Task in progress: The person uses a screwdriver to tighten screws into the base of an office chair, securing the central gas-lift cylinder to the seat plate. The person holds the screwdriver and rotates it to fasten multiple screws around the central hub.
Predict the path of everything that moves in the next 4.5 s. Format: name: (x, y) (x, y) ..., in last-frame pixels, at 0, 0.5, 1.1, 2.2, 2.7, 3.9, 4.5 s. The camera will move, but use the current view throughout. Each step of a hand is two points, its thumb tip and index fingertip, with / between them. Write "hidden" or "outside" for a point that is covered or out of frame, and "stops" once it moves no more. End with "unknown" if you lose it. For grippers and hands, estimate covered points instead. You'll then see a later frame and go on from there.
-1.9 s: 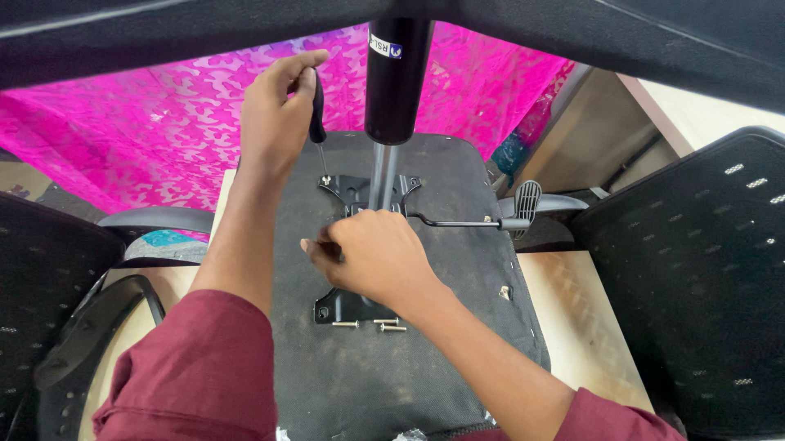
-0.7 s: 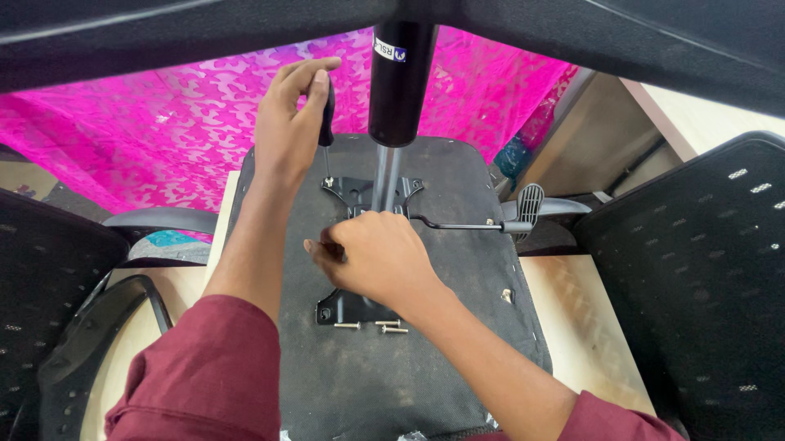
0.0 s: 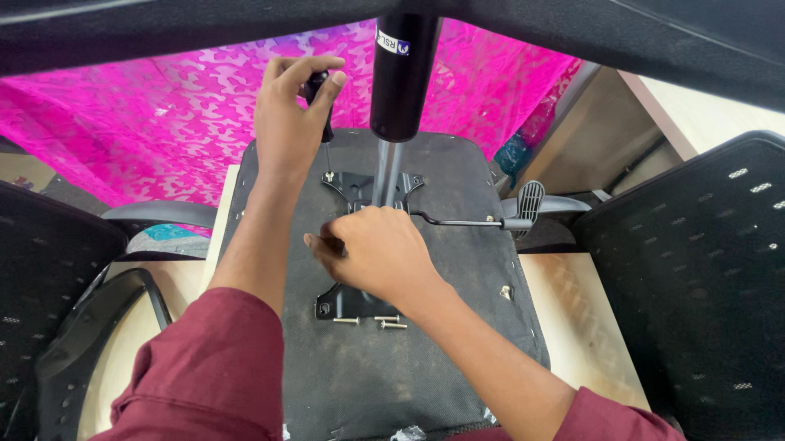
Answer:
left hand: (337, 80)/(333, 66) (338, 72)/(333, 53) (320, 69)/(328, 47) (331, 74)/(337, 47) (334, 73)/(339, 48) (341, 76)/(341, 50) (340, 92)/(328, 70)

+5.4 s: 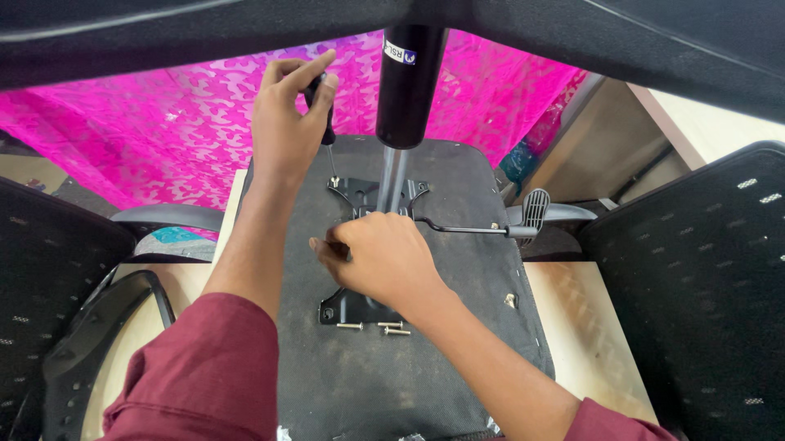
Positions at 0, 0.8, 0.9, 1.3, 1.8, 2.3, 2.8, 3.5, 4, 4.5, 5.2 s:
left hand: (335, 78)/(330, 51) (339, 81)/(328, 49) (337, 81)/(334, 37) (335, 75)/(337, 39) (344, 86)/(347, 56) (348, 94)/(342, 70) (355, 82)/(345, 55) (348, 88)/(337, 68) (339, 65)/(343, 31) (346, 71)/(351, 49) (349, 75)/(345, 47)

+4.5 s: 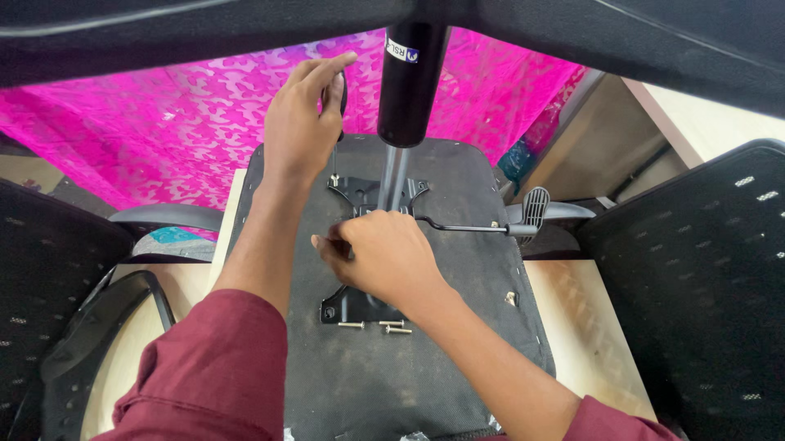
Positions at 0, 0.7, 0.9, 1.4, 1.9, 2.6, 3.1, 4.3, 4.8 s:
left hand: (347, 72)/(352, 49) (351, 75)/(346, 48) (347, 82)/(343, 58) (344, 86)/(335, 62) (337, 66)/(342, 38) (338, 78)/(330, 54) (331, 64)/(336, 33) (344, 76)/(341, 41) (345, 75)/(343, 43)

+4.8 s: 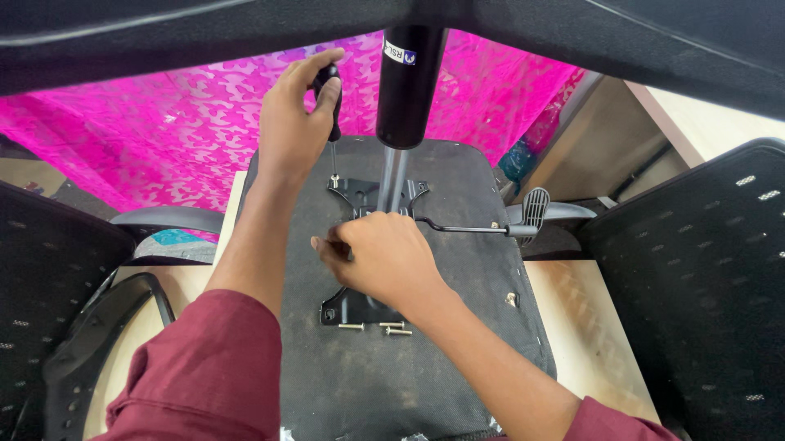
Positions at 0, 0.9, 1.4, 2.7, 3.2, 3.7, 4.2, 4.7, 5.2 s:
left hand: (344, 76)/(342, 44) (342, 88)/(338, 69) (344, 85)/(338, 61) (343, 73)/(341, 39) (343, 66)/(348, 42) (333, 77)/(333, 59) (344, 81)/(336, 53) (338, 65)/(339, 41) (349, 66)/(354, 37)

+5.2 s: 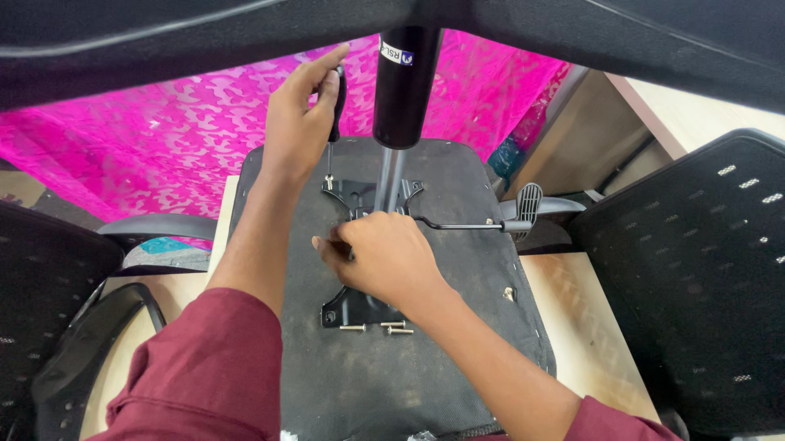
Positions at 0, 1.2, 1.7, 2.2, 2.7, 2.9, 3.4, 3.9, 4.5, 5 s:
black-handled screwdriver: (335, 124) (329, 124) (329, 122) (323, 119) (311, 165) (337, 197) (356, 215) (358, 216) (351, 216) (350, 216)
silver screw with washer: (329, 183) (328, 182) (330, 181) (333, 181) (366, 339) stops
left hand: (343, 69)/(347, 40) (339, 76)/(337, 52) (332, 70)/(335, 38) (322, 70)/(319, 45) (311, 80)/(307, 55) (332, 112)/(334, 94) (327, 104)/(346, 123) (332, 162)/(327, 154) (331, 180)/(326, 182) (327, 176)/(324, 181)
right hand: (316, 244)/(336, 249) (316, 247)/(336, 253) (318, 247)/(345, 257) (320, 246)/(342, 255) (313, 220)/(350, 218) (305, 223)/(350, 231) (332, 207)/(359, 255) stops

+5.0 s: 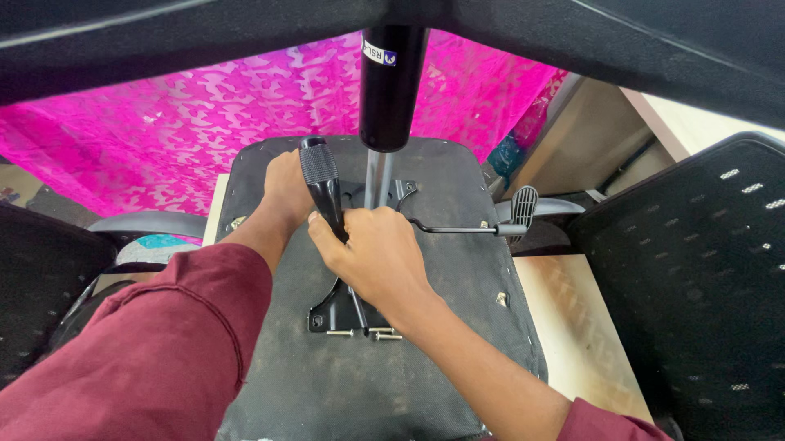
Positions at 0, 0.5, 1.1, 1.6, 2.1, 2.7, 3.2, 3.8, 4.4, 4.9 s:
black-handled screwdriver: (335, 222) (333, 224) (345, 232) (433, 250) (505, 275) (574, 305) (598, 352) (606, 355) (593, 358) (585, 356)
left hand: (317, 178)/(314, 183) (320, 184)/(311, 183) (315, 257)/(311, 246) (362, 350)/(362, 332) (367, 347)/(368, 334) (512, 374)/(499, 347) (546, 395)/(543, 384) (543, 405)/(538, 392) stops
right hand: (314, 218)/(346, 257) (311, 217)/(341, 250) (321, 230)/(334, 268) (422, 246)/(395, 283) (493, 269)/(463, 287) (558, 283)/(555, 300) (581, 326)/(576, 343) (597, 324)/(589, 342) (578, 331)/(573, 346) (617, 305)/(613, 295)

